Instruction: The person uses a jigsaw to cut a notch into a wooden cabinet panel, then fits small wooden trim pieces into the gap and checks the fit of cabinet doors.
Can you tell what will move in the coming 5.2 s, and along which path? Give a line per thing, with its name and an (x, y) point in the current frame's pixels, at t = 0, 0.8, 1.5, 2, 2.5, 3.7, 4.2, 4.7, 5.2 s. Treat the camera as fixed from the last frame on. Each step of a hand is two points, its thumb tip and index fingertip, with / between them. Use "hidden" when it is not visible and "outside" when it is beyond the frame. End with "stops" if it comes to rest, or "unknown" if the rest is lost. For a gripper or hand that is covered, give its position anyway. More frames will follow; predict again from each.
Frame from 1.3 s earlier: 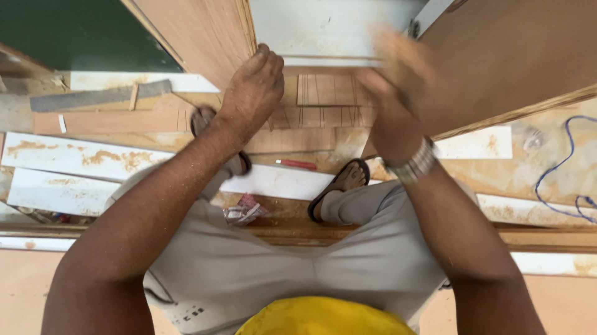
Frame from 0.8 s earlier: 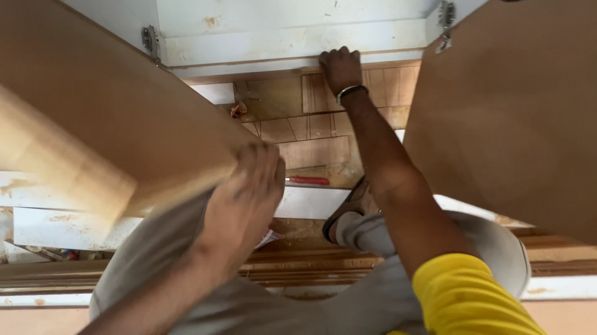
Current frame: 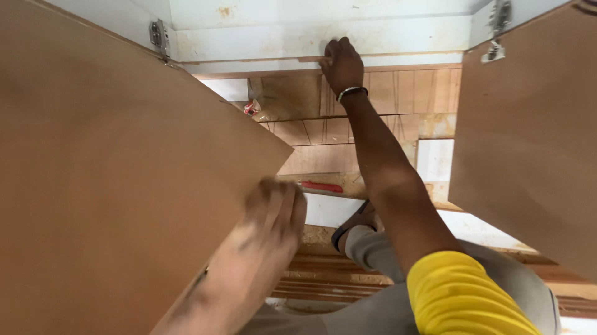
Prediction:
plywood cabinet door with dark edge marks: (121, 177) (158, 163) (165, 178) (173, 149) (144, 191) (129, 157) stops
plain plywood cabinet door: (532, 140) outside (416, 286) hidden hidden outside stops
left hand: (277, 223)/(277, 184) (297, 85)/(302, 38) (286, 150)/(266, 100) (278, 138)/(255, 93) (336, 98)/(310, 58) (319, 128)/(279, 47) (299, 139)/(290, 87) (293, 145)/(279, 102) (291, 147)/(277, 106)
right hand: (324, 60)/(330, 54) outside (567, 141)/outside unknown

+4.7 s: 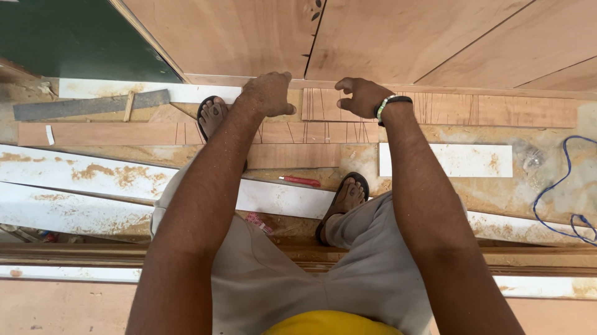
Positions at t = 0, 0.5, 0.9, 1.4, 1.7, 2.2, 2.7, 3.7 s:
left hand: (293, 114)/(283, 84) (292, 114)/(281, 85) (296, 122)/(280, 89) (275, 118)/(263, 93) (282, 116)/(268, 92) (296, 118)/(282, 86) (297, 118)/(286, 83) (286, 30)/outside
right hand: (339, 103)/(340, 87) (344, 92)/(347, 78) (346, 76)/(327, 87) (343, 79)/(317, 71) (347, 80)/(326, 64) outside outside (343, 13)/outside

